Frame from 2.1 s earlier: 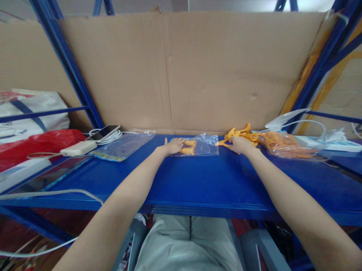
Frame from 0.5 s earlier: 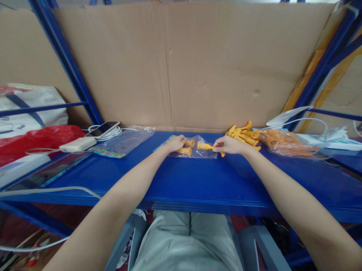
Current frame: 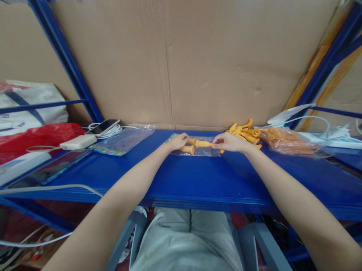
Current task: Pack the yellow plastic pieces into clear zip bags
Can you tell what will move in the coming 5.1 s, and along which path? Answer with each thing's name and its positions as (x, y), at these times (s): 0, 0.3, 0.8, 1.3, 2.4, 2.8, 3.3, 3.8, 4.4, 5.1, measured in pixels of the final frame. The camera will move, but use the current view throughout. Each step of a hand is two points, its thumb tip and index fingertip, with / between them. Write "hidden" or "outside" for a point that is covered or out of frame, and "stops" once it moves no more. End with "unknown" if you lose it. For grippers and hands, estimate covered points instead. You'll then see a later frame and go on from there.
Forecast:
yellow plastic piece: (208, 145) (208, 142) (210, 142) (201, 144) (200, 142) (197, 143) (194, 141) stops
yellow plastic piece: (249, 139) (249, 139) (249, 139) (249, 139) (249, 139) (249, 139) hidden hidden (237, 141) (209, 144)
left hand: (187, 138)/(189, 140) (190, 139)/(190, 141) (191, 139)/(190, 143) (191, 137)/(193, 138) (191, 138)/(192, 135) (191, 138)/(192, 134) (192, 139)/(193, 137) (192, 139)/(193, 137) (188, 137)/(190, 136) (184, 131)/(184, 130)
right hand: (212, 147)/(212, 148) (213, 143)/(212, 145) (213, 143)/(214, 145) (206, 145)/(200, 143) (207, 149)/(202, 145) (203, 149)/(200, 144) (227, 132)/(225, 134) (239, 139)/(243, 136) (228, 137)/(231, 135) (210, 147)/(204, 145)

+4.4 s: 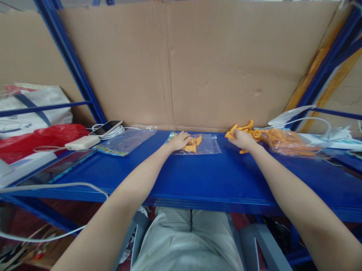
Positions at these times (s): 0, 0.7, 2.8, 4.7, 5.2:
clear zip bag with colorful strip: (196, 144) (196, 145) (197, 145) (203, 144) (204, 144)
yellow plastic piece: (238, 142) (210, 145) (198, 145) hidden hidden
yellow plastic piece: hidden hidden (239, 140) (212, 141) (206, 144)
left hand: (189, 138)/(191, 137) (185, 132)/(185, 131) (187, 133)/(186, 130) (190, 135)/(191, 137) (195, 135)/(192, 134)
right hand: (229, 138)/(232, 136) (211, 147)/(205, 146) (205, 146)/(209, 149) (214, 144)/(213, 145) (213, 140)/(212, 137)

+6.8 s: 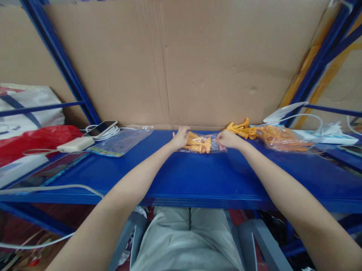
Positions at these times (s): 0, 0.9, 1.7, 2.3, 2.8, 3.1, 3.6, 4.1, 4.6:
clear zip bag with colorful strip: (200, 143) (194, 150) (192, 156) (192, 156) (193, 155) (194, 156) (195, 156) (192, 157) (191, 157)
right hand: (215, 142)/(217, 145) (214, 135)/(220, 141) (210, 136)/(211, 135) (211, 142)/(210, 139) (214, 142)/(211, 140) (210, 140)/(210, 138) (210, 141)/(211, 140) (214, 142)/(211, 143) (213, 142)/(214, 146)

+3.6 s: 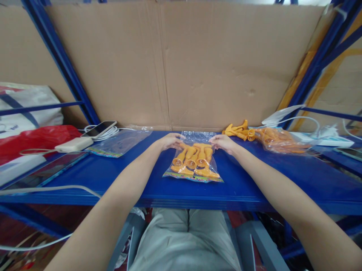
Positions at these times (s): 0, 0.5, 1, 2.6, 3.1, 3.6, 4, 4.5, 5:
clear zip bag with colorful strip: (193, 157) (191, 158) (190, 158) hidden (273, 129) stops
clear zip bag with colorful strip: (121, 142) (121, 142) (121, 142) (121, 142) (121, 142) (121, 142) (121, 142) (121, 142) (130, 140)
left hand: (183, 143)/(185, 139) (179, 142)/(182, 144) (181, 140)/(183, 142) (176, 138)/(179, 134) (176, 139)/(180, 135) (177, 139)/(180, 135) (177, 139)/(181, 135) (158, 133)/(151, 124) (157, 137)/(153, 136)

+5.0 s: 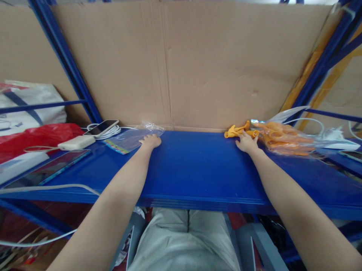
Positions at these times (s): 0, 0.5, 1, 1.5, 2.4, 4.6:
clear zip bag with colorful strip: (132, 139) (149, 136) (166, 137) (177, 137) (175, 136) (193, 141)
yellow plastic piece: hidden hidden hidden (233, 136) (230, 136) (199, 144)
left hand: (159, 137)/(155, 136) (178, 140)/(171, 137) (191, 150)/(187, 143) (190, 143)/(188, 145) (183, 141)/(180, 137) (178, 129)/(185, 131)
right hand: (236, 140)/(236, 135) (236, 140)/(236, 135) (236, 140)/(235, 138) (235, 139)/(238, 133) (237, 137)/(239, 139) (204, 146)/(204, 144)

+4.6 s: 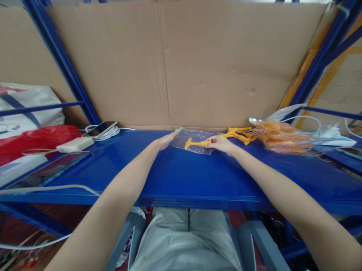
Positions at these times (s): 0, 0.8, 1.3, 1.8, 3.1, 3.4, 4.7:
clear zip bag with colorful strip: (192, 141) (195, 141) (203, 143) (200, 144) (193, 140) (193, 141) (202, 145)
yellow plastic piece: (198, 144) (197, 141) (193, 143) (194, 146) (186, 143) stops
yellow plastic piece: hidden hidden hidden hidden (226, 131) (213, 141) (199, 140)
left hand: (177, 129)/(184, 130) (178, 127)/(180, 128) (179, 127)/(183, 128) (192, 139)/(193, 141) (182, 137)/(183, 137) (184, 138)/(185, 137) (189, 134)/(193, 136)
right hand: (202, 145)/(202, 143) (201, 144)/(201, 142) (200, 147)/(197, 144) (203, 150)/(197, 143) (229, 136)/(229, 136) (217, 145)/(216, 144) (207, 142)/(207, 139)

